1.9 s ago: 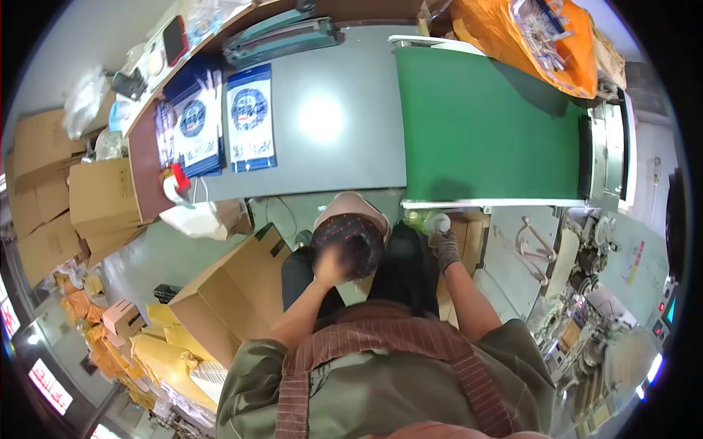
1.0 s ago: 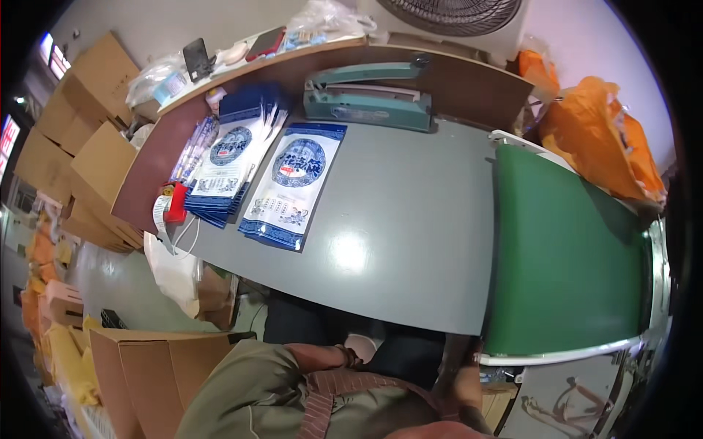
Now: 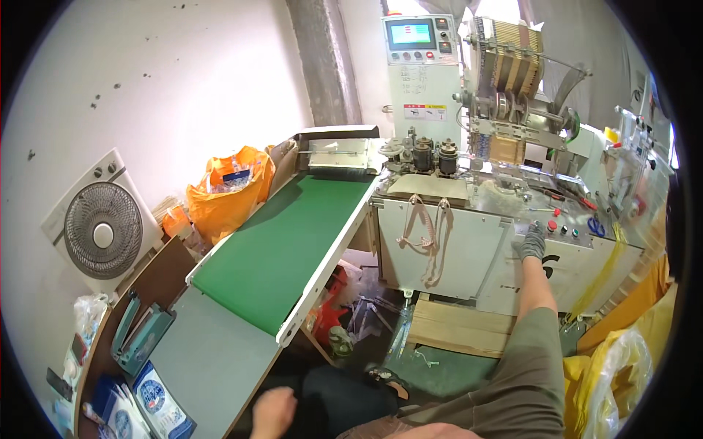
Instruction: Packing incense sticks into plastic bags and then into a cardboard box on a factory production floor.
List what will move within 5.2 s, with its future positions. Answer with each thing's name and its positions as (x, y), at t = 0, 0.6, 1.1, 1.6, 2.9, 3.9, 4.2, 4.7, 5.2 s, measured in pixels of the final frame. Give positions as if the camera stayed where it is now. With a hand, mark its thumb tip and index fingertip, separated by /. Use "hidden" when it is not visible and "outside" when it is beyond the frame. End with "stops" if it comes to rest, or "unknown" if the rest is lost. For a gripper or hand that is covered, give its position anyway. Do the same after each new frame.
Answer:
left hand: (294, 401)/(290, 392) (199, 362)/(191, 357) (196, 363)/(190, 359) (199, 365)/(190, 356) (199, 365)/(189, 357) (200, 374)/(188, 367) (230, 378)/(213, 369) (240, 384)/(226, 379) (240, 387)/(234, 384)
right hand: (512, 245)/(533, 222) (507, 247)/(529, 219) (508, 246)/(524, 216) (505, 245)/(527, 216) (506, 245)/(526, 216) (497, 260)/(498, 257) (419, 295)/(414, 283) (320, 362)/(308, 352) (247, 373)/(239, 363)

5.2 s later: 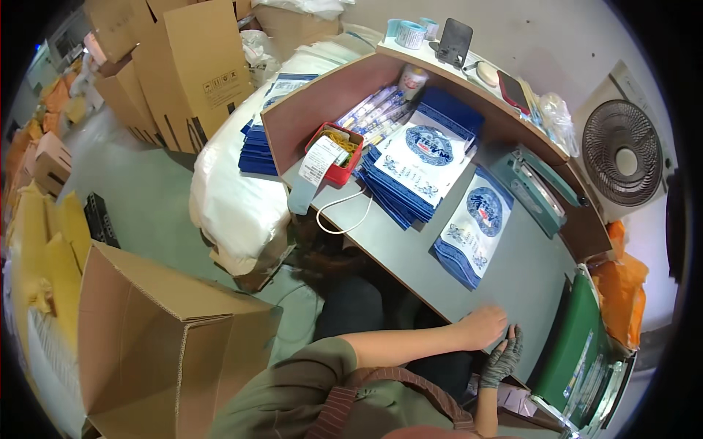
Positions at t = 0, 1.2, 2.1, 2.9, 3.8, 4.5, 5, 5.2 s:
bundle of wrapped sticks: (578, 368) (575, 366) (527, 317) (502, 291) (509, 293) (512, 286) (514, 283) (518, 287)
left hand: (497, 335)/(499, 325) (478, 321)/(490, 309) (487, 298)/(500, 285) (367, 127)/(365, 123) (501, 296)/(507, 264) (504, 320)/(520, 297) (503, 313)/(514, 297) (508, 316)/(518, 300)
right hand: (505, 340)/(512, 327) (578, 366)/(592, 358) (513, 334)/(538, 317) (518, 316)/(537, 298) (534, 327)/(547, 313) (564, 361)/(585, 354) (585, 383)/(593, 390) (586, 397)/(587, 402)

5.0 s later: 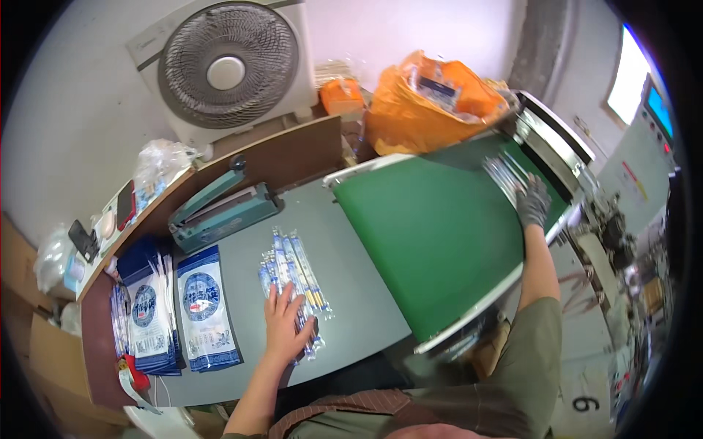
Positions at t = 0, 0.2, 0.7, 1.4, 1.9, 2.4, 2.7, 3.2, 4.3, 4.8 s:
bundle of wrapped sticks: (293, 288) (305, 280) (302, 284) (254, 242) (281, 316) (292, 391) (287, 392) (286, 392) (300, 394) (296, 394)
left hand: (309, 321)/(302, 300) (320, 314)/(311, 293) (319, 308)/(306, 287) (269, 303)/(192, 247) (301, 358)/(298, 328) (197, 366)/(190, 351) (155, 367)/(157, 354) (157, 368)/(161, 357) (159, 345)/(162, 349) (146, 348)/(147, 348)
right hand: (515, 188)/(532, 175) (535, 186)/(544, 182) (382, 270)/(377, 233) (233, 275)/(242, 229) (244, 358)/(244, 264) (257, 359)/(265, 364) (251, 364)/(252, 361) (255, 374)/(254, 365) (270, 371)/(268, 358) (267, 374)/(261, 363)

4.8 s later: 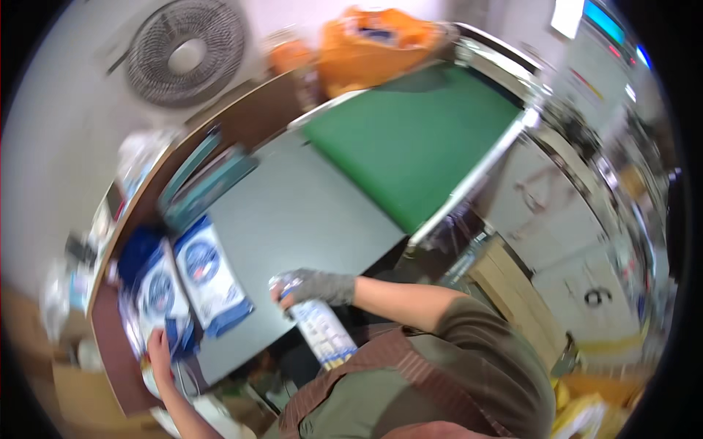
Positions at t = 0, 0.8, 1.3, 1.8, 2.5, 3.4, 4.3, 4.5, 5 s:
bundle of wrapped sticks: (316, 324) (320, 307) (325, 319) (314, 306) hidden hidden hidden hidden hidden
blue and white plastic bag: (163, 302) (273, 238) (266, 251) (272, 263) (252, 210) (273, 242) (270, 249) stops
single wrapped stick: hidden hidden hidden hidden hidden hidden (426, 94) (362, 135) outside
left hand: (163, 332)/(164, 333) (295, 279)/(297, 277) (291, 281)/(289, 273) (282, 293)/(283, 286) (176, 212)/(168, 208) (310, 284)/(296, 258) (289, 282)/(277, 255) (294, 241)/(286, 217) (324, 224)/(319, 206)
right hand: (284, 305)/(275, 297) (288, 275)/(289, 265) (286, 287)/(286, 278) (299, 281)/(304, 258) (198, 150)/(200, 144) (455, 114)/(460, 113) (426, 104)/(429, 102) (365, 133)/(358, 118) outside

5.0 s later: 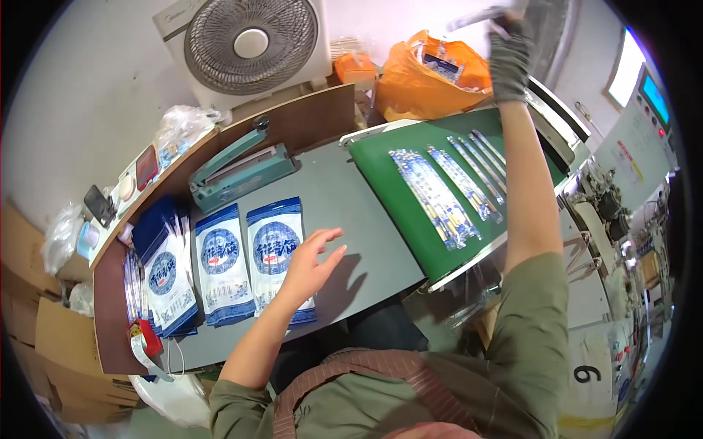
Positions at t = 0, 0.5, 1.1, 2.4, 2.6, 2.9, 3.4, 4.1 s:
bundle of wrapped sticks: (434, 198) (434, 198) (347, 256) (290, 242) (303, 217) (341, 243) (319, 244) (335, 226)
blue and white plastic bag: (166, 279) (166, 279) (166, 279) (166, 279) (166, 279) (166, 279) (160, 280) (159, 292)
left hand: (333, 252)/(332, 234) (328, 263)/(324, 241) (275, 229)/(265, 211) (325, 249)/(305, 227) (340, 268)/(316, 233) (291, 291)/(283, 270) (179, 304)/(170, 292) (180, 336)/(180, 326)
right hand: (481, 32)/(493, 21) (457, 179)/(471, 160) (361, 232)/(380, 205) (311, 228)/(314, 210) (320, 220)/(332, 187) (347, 242)/(361, 214) (324, 243)/(330, 216) (354, 229)/(352, 197)

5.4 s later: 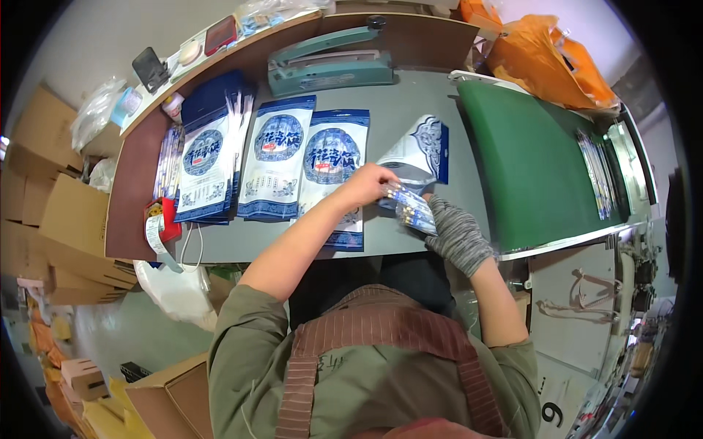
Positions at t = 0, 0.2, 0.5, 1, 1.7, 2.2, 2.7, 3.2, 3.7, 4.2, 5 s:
blue and white plastic bag: (332, 176) (332, 176) (332, 176) (332, 176) (332, 176) (332, 176) (332, 176) (332, 176) (333, 241) (311, 242) outside
bundle of wrapped sticks: (415, 212) (422, 203) (428, 218) (404, 316) hidden hidden hidden hidden hidden hidden hidden
blue and white plastic bag: (415, 156) (404, 137) (369, 148) (373, 237) (422, 124) (421, 97) (314, 68) (320, 166) (330, 168) (380, 260) outside
left hand: (393, 191)/(399, 189) (394, 182)/(401, 174) (396, 176)/(404, 166) (397, 311)/(413, 307) (387, 86)/(388, 79) (370, 69)/(364, 59) (272, 53)/(273, 51) (294, 240)/(296, 230) (302, 233)/(303, 226) (379, 299)/(389, 293) outside
right hand: (427, 234)/(425, 196) (433, 228)/(440, 191) (427, 231)/(434, 203) (417, 318)/(411, 305) (482, 83)/(461, 69) (468, 29)/(445, 29) (393, 53)/(376, 42) (369, 224)/(357, 210) (369, 235)/(364, 220) (412, 206)/(344, 227) outside

